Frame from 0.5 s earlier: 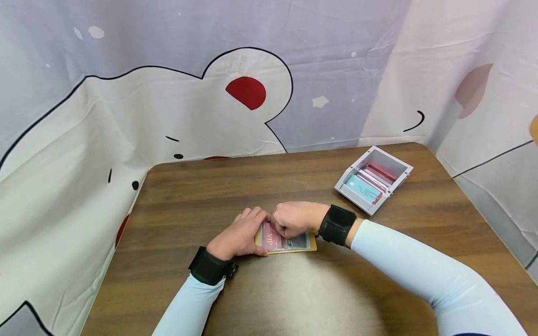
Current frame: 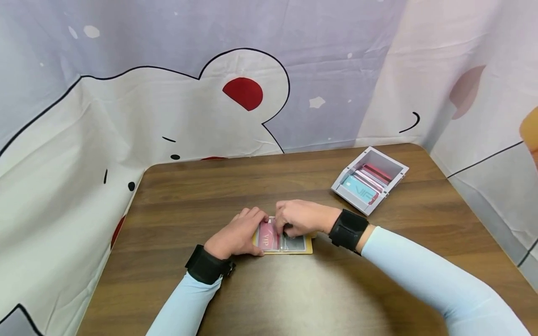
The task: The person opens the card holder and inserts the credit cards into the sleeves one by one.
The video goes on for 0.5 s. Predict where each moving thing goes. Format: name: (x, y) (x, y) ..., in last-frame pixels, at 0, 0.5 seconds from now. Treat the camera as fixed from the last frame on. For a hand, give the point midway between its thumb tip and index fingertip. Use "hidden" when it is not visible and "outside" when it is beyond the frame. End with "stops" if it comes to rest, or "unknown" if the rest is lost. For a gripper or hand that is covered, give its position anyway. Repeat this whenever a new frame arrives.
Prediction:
left hand: (268, 240) (283, 235)

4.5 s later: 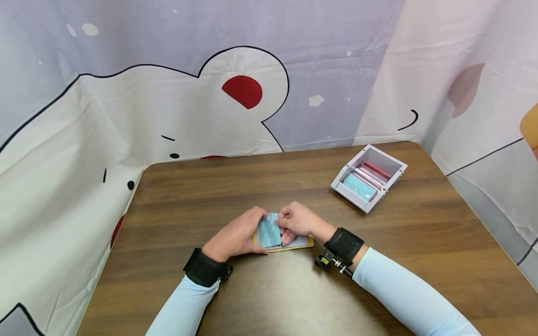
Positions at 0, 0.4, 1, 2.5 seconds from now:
yellow card holder: (283, 234) (283, 232) (282, 232) (296, 235)
left hand: (270, 236) (267, 235) (259, 232) (303, 222)
right hand: (278, 228) (293, 227) (324, 229) (296, 228)

